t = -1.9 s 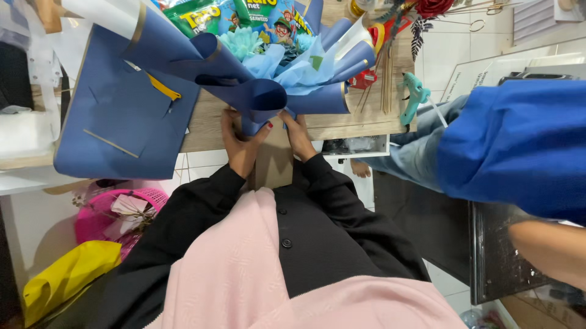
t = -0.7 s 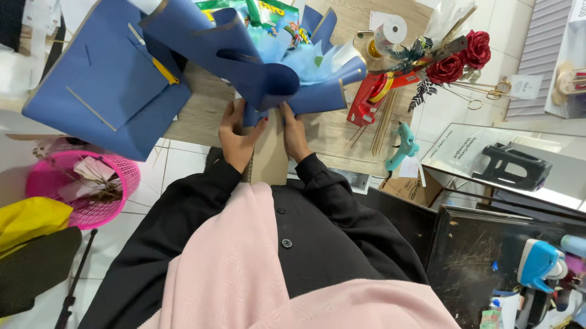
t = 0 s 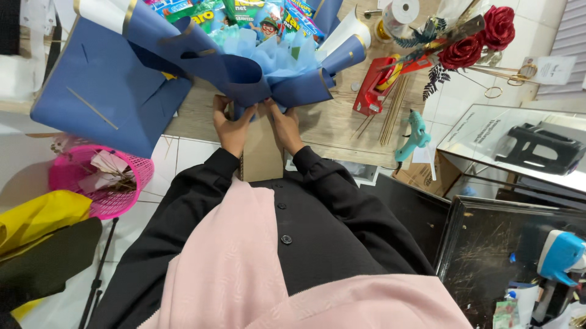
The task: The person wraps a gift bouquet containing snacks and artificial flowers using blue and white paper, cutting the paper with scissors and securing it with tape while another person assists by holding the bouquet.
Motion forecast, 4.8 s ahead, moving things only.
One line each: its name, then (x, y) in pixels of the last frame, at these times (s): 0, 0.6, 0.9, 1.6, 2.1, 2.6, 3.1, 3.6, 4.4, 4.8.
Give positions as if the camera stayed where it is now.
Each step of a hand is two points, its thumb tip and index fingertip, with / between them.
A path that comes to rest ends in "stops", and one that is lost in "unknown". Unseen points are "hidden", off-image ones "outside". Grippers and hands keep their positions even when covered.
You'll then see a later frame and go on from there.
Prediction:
snack and flower bouquet in blue paper: (252, 59) (259, 55) (256, 54) (254, 54) (254, 52) (262, 56) (257, 80) (247, 112) (281, 132) (281, 136)
piece of clear tape: hidden hidden hidden (382, 98) hidden hidden hidden hidden (309, 224) (272, 154)
left hand: (255, 105)/(234, 103) (258, 102)/(237, 102) (258, 99)/(236, 97) (252, 97)/(233, 99) (253, 100)/(236, 102) (254, 106)/(232, 102) (246, 130)/(216, 118) (231, 164)/(206, 143) (236, 162)/(230, 140) (225, 161)/(230, 142)
right hand: (262, 100)/(280, 99) (262, 94)/(278, 105) (357, 104)/(361, 104) (375, 97)/(377, 103) (313, 115)/(329, 103) (256, 122)/(287, 105) (251, 139)/(279, 122) (232, 161)/(228, 161) (327, 221)/(316, 225) (279, 164)/(278, 161)

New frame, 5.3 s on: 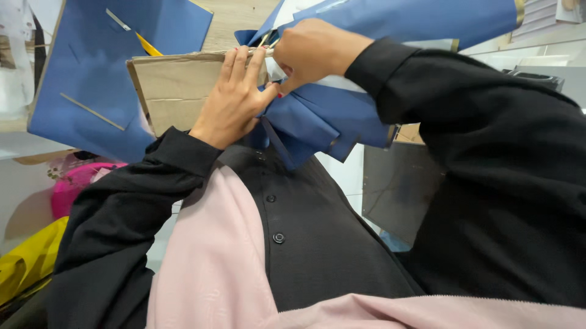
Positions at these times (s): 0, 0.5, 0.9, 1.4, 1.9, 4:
snack and flower bouquet in blue paper: (325, 96) (324, 94) (321, 84) (316, 82) (317, 83) (294, 48)
piece of clear tape: (317, 73) (299, 72) (287, 71) (282, 71) hidden hidden
left hand: (249, 116)/(268, 92) (256, 105)/(277, 88) (254, 114)/(267, 88) (252, 112)/(270, 88) (250, 108)/(277, 78) (247, 89)/(259, 37)
right hand: (279, 101)/(296, 79) (284, 96)/(300, 72) (293, 64)/(294, 75) (284, 74)/(299, 72) (274, 78)/(268, 55) (503, 16)/(505, 32)

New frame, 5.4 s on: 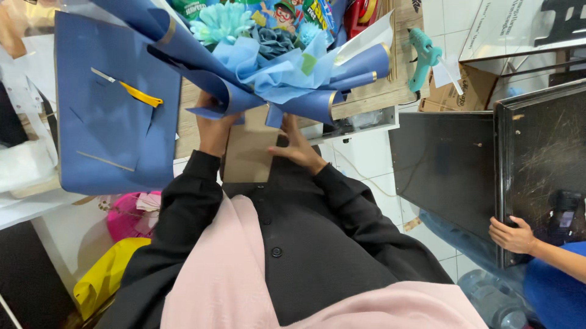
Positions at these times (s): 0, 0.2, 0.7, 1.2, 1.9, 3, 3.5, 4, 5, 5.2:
snack and flower bouquet in blue paper: (256, 59) (258, 70) (239, 96) (242, 96) (239, 97) (241, 94) (241, 95) (243, 91) stops
left hand: (250, 114)/(225, 88) (246, 129)/(220, 103) (250, 140)/(245, 140) (262, 138)/(254, 126) (258, 132)/(226, 131) (260, 131)/(245, 133) (274, 151)/(273, 150) (255, 112)/(256, 122) (254, 120)/(257, 131) (255, 116)/(259, 127)
right hand: (264, 156)/(284, 103) (261, 165)/(276, 112) (264, 172)/(274, 127) (266, 142)/(268, 134) (264, 130)/(267, 132) (262, 133)/(267, 126) (268, 130)/(272, 128) (266, 130)/(270, 125) (265, 131)/(264, 128) (263, 130)/(262, 128)

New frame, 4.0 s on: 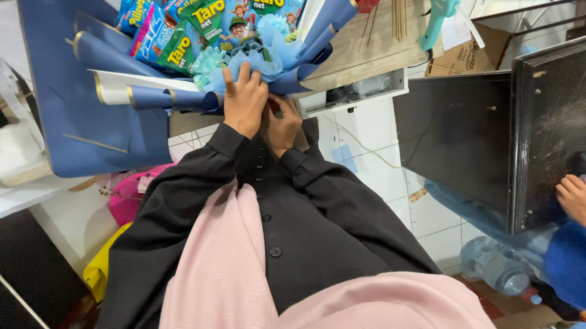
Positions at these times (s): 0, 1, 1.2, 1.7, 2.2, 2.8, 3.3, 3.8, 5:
snack and flower bouquet in blue paper: (236, 53) (233, 52) (233, 51) (233, 50) (234, 51) (236, 56) (237, 54) (239, 58) (228, 64)
left hand: (252, 76)/(254, 89) (251, 88)/(256, 101) (252, 84)/(257, 97) (254, 80)/(259, 95) (253, 84)/(260, 92) (258, 99)/(223, 102) (257, 103)/(235, 102) (262, 95)/(216, 103) (248, 99)/(225, 84)

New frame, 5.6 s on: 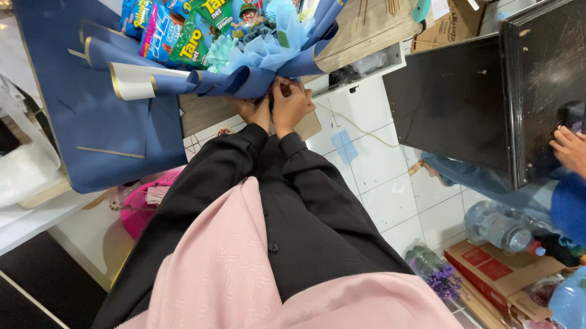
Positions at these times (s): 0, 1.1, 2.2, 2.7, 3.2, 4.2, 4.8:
snack and flower bouquet in blue paper: (243, 41) (255, 35) (255, 37) (256, 36) (253, 40) stops
piece of clear tape: hidden hidden hidden hidden outside (363, 67) (282, 83)
left hand: (270, 84)/(229, 76) (278, 74)/(227, 82) (278, 76)/(231, 91) (277, 74)/(248, 74) (273, 77)/(248, 74) (275, 78)/(256, 73) (279, 76)/(251, 71)
right hand: (275, 77)/(280, 90) (280, 75)/(296, 73) (276, 79)/(285, 56) (317, 72)/(314, 54) outside (353, 67)/(360, 59) (283, 100)/(282, 94)

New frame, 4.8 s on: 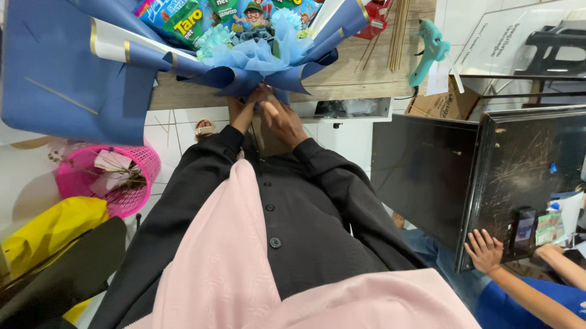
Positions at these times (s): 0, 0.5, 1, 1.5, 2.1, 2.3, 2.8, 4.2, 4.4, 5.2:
left hand: (264, 83)/(240, 68) (269, 118)/(261, 113) (262, 73)/(264, 86) (258, 79)/(261, 80) (250, 73)/(274, 56) (249, 71)/(273, 56) (248, 69)/(275, 48) (251, 71)/(275, 45) (251, 66)/(276, 45) (258, 76)/(265, 64)
right hand: (259, 107)/(258, 100) (262, 113)/(256, 102) (270, 112)/(268, 115) (273, 115)/(268, 114) (278, 113)/(275, 108) (282, 109)/(279, 107) (272, 91)/(265, 91) (271, 84)/(268, 106) (269, 82)/(270, 108) (273, 91)/(299, 100)

